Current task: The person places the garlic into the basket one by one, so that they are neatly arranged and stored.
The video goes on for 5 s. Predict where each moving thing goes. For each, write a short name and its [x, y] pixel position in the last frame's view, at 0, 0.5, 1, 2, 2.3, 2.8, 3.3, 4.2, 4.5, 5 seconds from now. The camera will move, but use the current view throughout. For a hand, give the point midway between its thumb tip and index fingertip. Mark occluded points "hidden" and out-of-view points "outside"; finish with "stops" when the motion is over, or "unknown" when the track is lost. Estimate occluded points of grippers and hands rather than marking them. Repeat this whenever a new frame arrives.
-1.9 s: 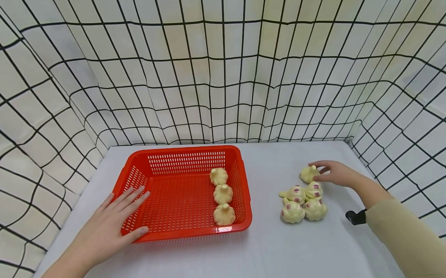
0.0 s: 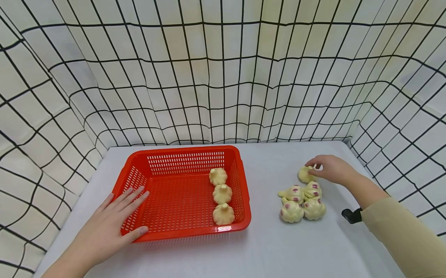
garlic bulb: [306, 175] [306, 173] [306, 167] [280, 154] [263, 150] [233, 151] [206, 158] [193, 173] [194, 177] [200, 179]
right hand: [297, 170] [298, 167] [297, 161] [274, 146] [257, 142] [226, 143] [198, 151] [182, 166] [184, 170] [189, 171]

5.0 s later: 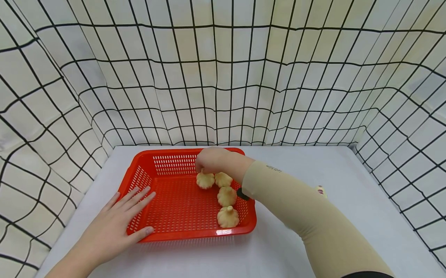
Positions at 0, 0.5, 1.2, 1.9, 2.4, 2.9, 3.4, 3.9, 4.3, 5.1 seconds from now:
right hand: [194, 172] [197, 171] [195, 175] [197, 168] [218, 162] [247, 170] [271, 189] [277, 198] [276, 199] [276, 190]

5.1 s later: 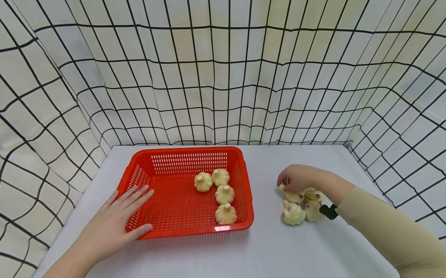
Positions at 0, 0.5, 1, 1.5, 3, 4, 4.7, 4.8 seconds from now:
garlic bulb: [294, 195] [290, 186] [279, 174] [257, 161] [203, 194] stops
right hand: [273, 188] [272, 178] [266, 165] [243, 152] [193, 184] [200, 186] [201, 182] [202, 180]

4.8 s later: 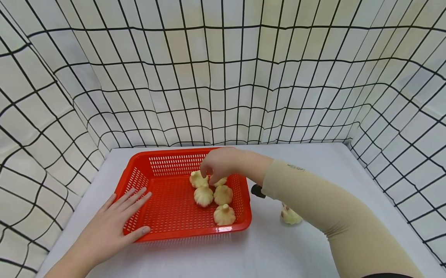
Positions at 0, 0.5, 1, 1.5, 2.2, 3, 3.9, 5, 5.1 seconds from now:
garlic bulb: [311, 192] [311, 192] [311, 192] [311, 192] [311, 192] [311, 194] [311, 190] [304, 183] [304, 183]
right hand: [199, 181] [211, 173] [240, 172] [270, 180] [292, 188] [290, 193] [290, 183] [290, 176] [292, 175]

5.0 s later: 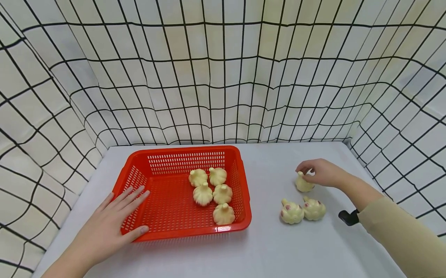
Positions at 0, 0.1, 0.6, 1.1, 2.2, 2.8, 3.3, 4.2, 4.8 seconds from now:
garlic bulb: [305, 183] [305, 182] [307, 181] [305, 178] [277, 161] [239, 167] [217, 184] [201, 214] [202, 217]
right hand: [290, 175] [292, 174] [296, 173] [296, 170] [268, 153] [231, 159] [206, 175] [191, 205] [193, 210]

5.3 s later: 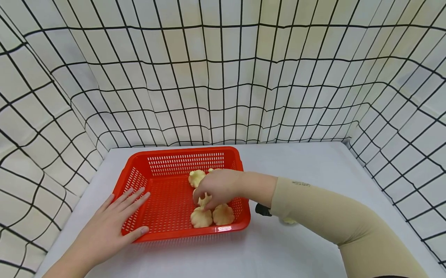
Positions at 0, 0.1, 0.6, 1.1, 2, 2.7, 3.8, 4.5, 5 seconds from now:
garlic bulb: [311, 213] [311, 213] [311, 213] [311, 213] [311, 213] [312, 210] [306, 195] stops
right hand: [193, 208] [193, 205] [205, 192] [235, 185] [290, 194] [298, 206] [293, 195] [284, 192] [284, 192]

